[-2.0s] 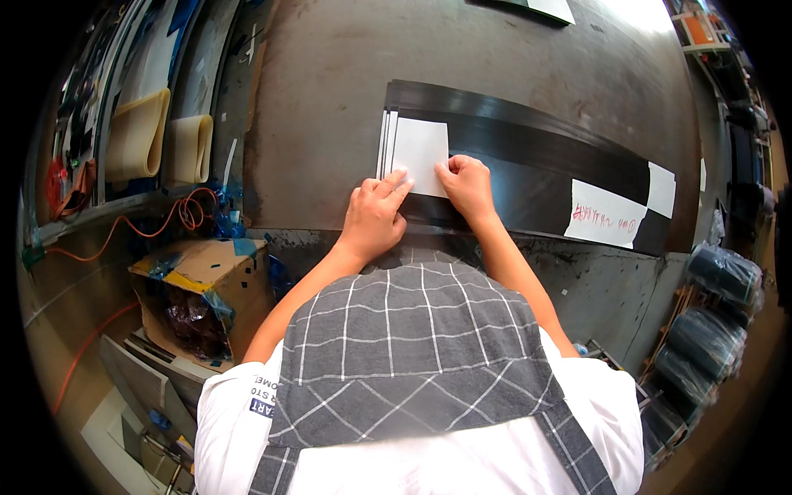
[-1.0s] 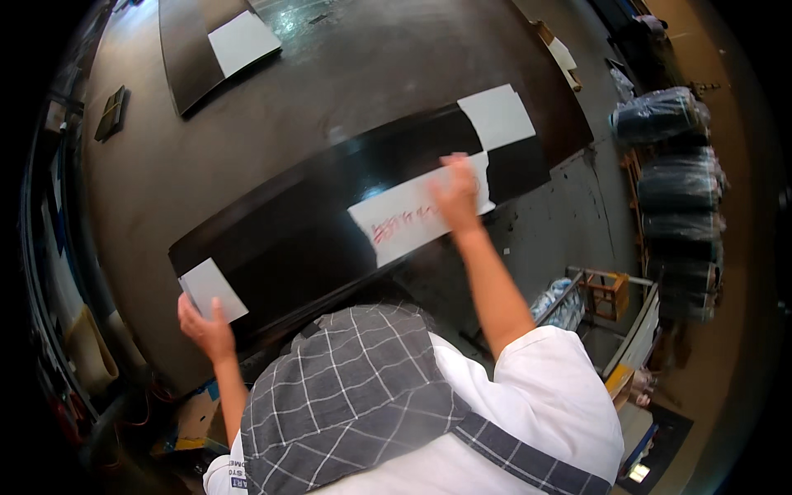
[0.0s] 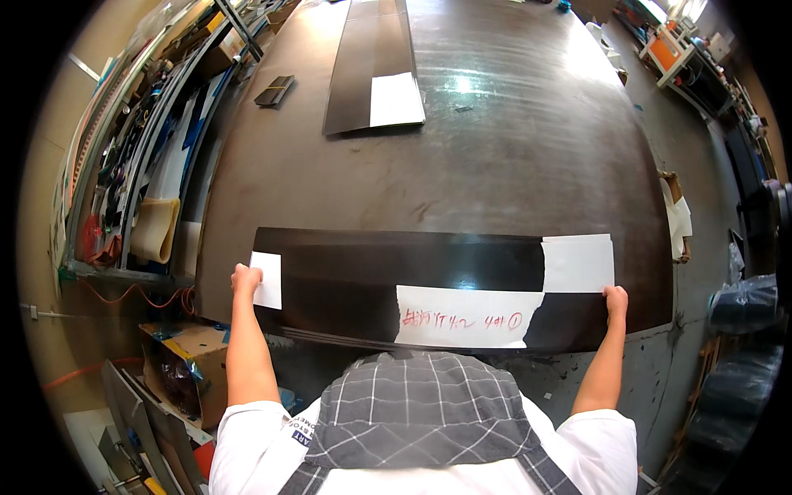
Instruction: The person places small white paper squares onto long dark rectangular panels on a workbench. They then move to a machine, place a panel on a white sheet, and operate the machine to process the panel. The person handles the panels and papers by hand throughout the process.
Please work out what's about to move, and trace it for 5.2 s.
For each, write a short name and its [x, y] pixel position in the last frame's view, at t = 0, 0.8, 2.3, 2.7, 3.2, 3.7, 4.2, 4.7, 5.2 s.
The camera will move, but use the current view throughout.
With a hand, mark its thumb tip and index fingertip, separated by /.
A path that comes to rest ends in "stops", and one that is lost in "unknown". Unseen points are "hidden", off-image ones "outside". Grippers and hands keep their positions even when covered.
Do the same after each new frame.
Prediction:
stack of long dark panels with red-lettered label: [439, 288] [416, 278] [312, 291] [292, 295] [261, 277] [208, 180] [287, 81] [391, 67] [397, 75]
left hand: [257, 278]/[248, 272] [224, 279]/[219, 270] [212, 241]/[204, 235] [212, 243]/[219, 251] [204, 209]/[203, 208] [184, 129]/[186, 125] [267, 37]/[266, 35] [366, 26]/[370, 23] [370, 40]/[371, 39]
right hand: [605, 292]/[606, 295] [616, 283]/[616, 267] [463, 422]/[466, 406] [396, 441]/[403, 426] [345, 448]/[355, 438] [224, 329]/[240, 319] [271, 197]/[290, 190] [388, 140]/[404, 141] [414, 161]/[425, 166]

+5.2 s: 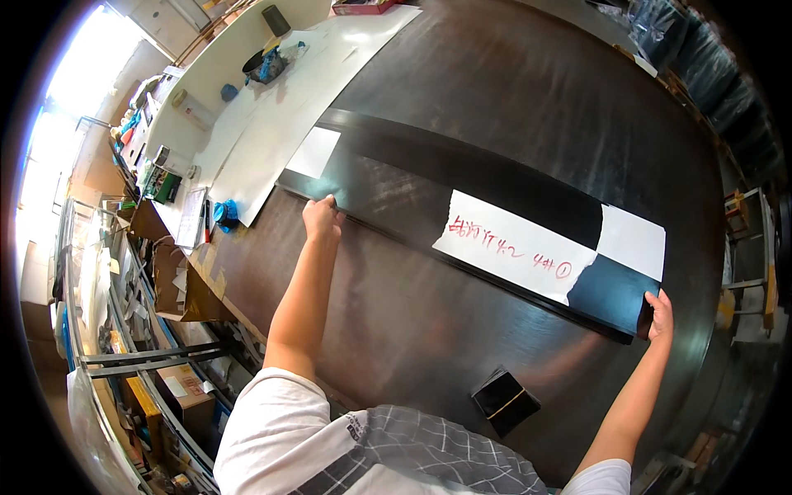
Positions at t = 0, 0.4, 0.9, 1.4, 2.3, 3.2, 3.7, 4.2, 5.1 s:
stack of long dark panels with red-lettered label: [485, 214] [490, 213] [496, 221] [492, 220] [497, 225] [475, 214] [491, 206] stops
banded bundle of small black pieces: [505, 401] [505, 401] [505, 401] [505, 401] [505, 401] [505, 401] [302, 244] [430, 347] [615, 356]
left hand: [332, 196]/[328, 193] [329, 196]/[327, 203] [283, 153]/[274, 157] [275, 152]/[272, 158] [279, 186]/[281, 187] [301, 171]/[295, 178] [297, 236]/[287, 221] [439, 359]/[438, 339] [665, 357]/[658, 367]
right hand: [648, 293]/[646, 282] [637, 290]/[644, 288] [636, 286]/[634, 300] [636, 286]/[636, 295] [649, 276]/[648, 291] [651, 280]/[655, 296] [606, 332]/[614, 327] [470, 402]/[499, 389] [669, 377]/[659, 373]

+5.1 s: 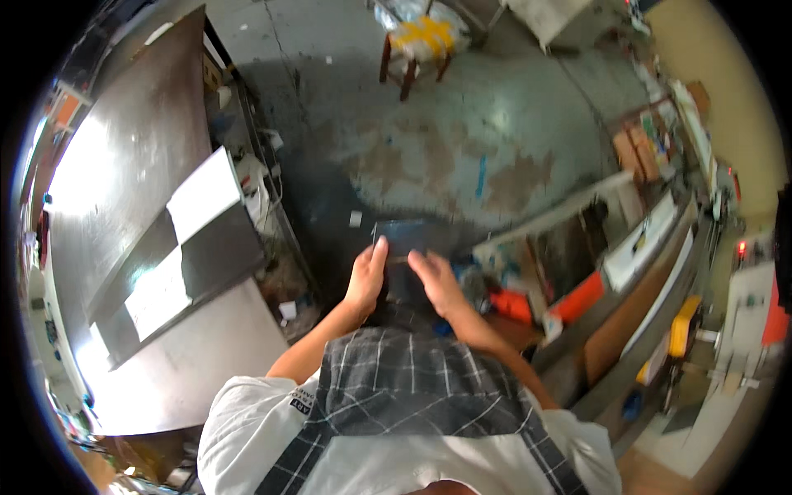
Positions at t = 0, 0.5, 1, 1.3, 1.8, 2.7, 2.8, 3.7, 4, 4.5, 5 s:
banded bundle of small black pieces: [403, 254] [511, 225] [437, 102] outside hidden hidden hidden [108, 68] [81, 94] hidden hidden
left hand: [380, 241]/[399, 251] [368, 78]/[367, 91] [286, 51]/[284, 57] [260, 38]/[260, 43] outside [151, 19]/[151, 23] [141, 24]/[140, 28] [95, 113]/[97, 115] [57, 129]/[58, 132] unknown
right hand: [415, 254]/[406, 257] [512, 180]/[519, 190] [421, 49]/[429, 54] outside outside outside outside [98, 65]/[101, 62] [98, 70]/[101, 67] unknown

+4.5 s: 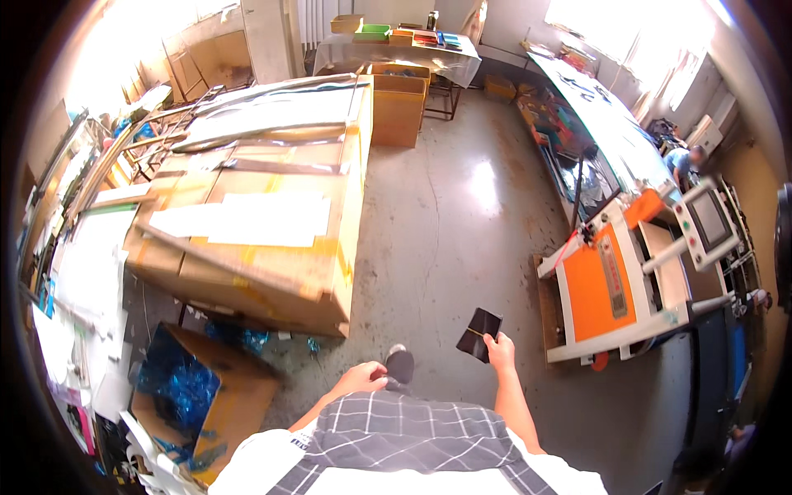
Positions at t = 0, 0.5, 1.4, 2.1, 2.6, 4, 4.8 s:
banded bundle of small black pieces: [479, 334] [441, 202] [402, 92] [337, 78] hidden hidden hidden
left hand: [385, 380]/[383, 371] [427, 196]/[425, 196] [375, 88]/[373, 89] [373, 80]/[370, 84] [394, 91]/[391, 97] [541, 379]/[543, 375] outside
right hand: [487, 338]/[492, 340] [514, 343]/[520, 349] [405, 89]/[405, 92] [339, 78]/[342, 82] [398, 101]/[400, 104] [385, 411]/[380, 411] outside

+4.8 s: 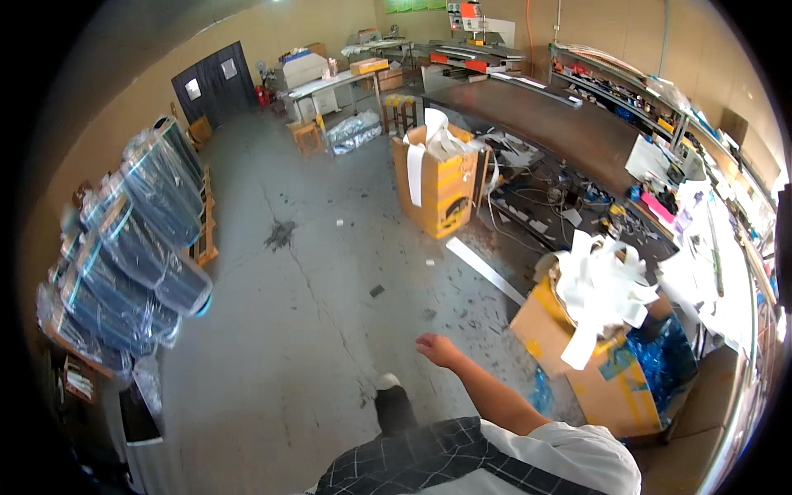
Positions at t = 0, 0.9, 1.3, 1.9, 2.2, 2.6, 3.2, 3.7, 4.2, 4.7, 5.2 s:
left hand: [339, 471]/[338, 476] [317, 257]/[316, 258] [333, 126]/[333, 129] [372, 30]/[372, 30] [388, 29]/[388, 29] [410, 27]/[410, 27] [419, 39]/[425, 39] [433, 51]/[435, 53] [430, 58]/[431, 60] [442, 53]/[443, 54] [439, 53]/[440, 55]
right hand: [421, 350]/[423, 346] [393, 179]/[395, 182] [376, 134]/[378, 136] [405, 90]/[406, 92] [438, 118]/[439, 120] [460, 117]/[460, 120] [455, 57]/[456, 58] [455, 34]/[455, 31] [458, 33]/[458, 29] [463, 25]/[464, 25] [463, 24]/[463, 24]

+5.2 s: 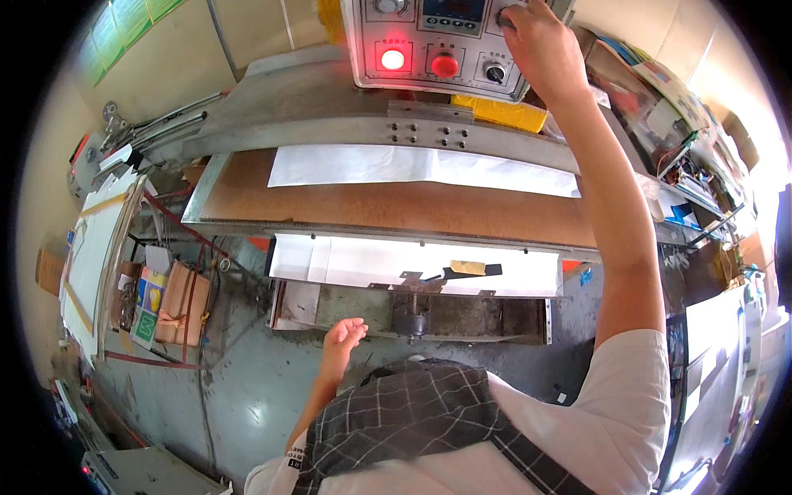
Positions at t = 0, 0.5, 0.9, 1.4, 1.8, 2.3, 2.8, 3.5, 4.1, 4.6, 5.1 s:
stack of long dark panels with red-lettered label: [705, 365] [705, 365] [705, 365] [705, 365] [705, 365] [705, 365] [705, 365] [705, 365] [698, 372] [675, 404] [643, 455]
large white sheet: [421, 167] [421, 167] [433, 169] [442, 182] [448, 196] [456, 237] [525, 258] [666, 303] stops
left hand: [359, 328]/[362, 322] [361, 268]/[360, 263] [374, 160]/[375, 151] [373, 153]/[367, 140] [378, 170]/[368, 163] [376, 206]/[366, 199] [465, 241]/[457, 225] [682, 353]/[676, 354] [681, 368]/[678, 369] [658, 403]/[652, 412] [683, 389]/[679, 399]
right hand: [512, 27]/[512, 27] [488, 113]/[492, 111] [491, 165]/[497, 154] [487, 155]/[493, 146] [494, 179]/[505, 178] [501, 220]/[512, 213] [564, 394]/[564, 392] [626, 426]/[619, 423] [680, 393]/[678, 390] [642, 456]/[640, 450] outside

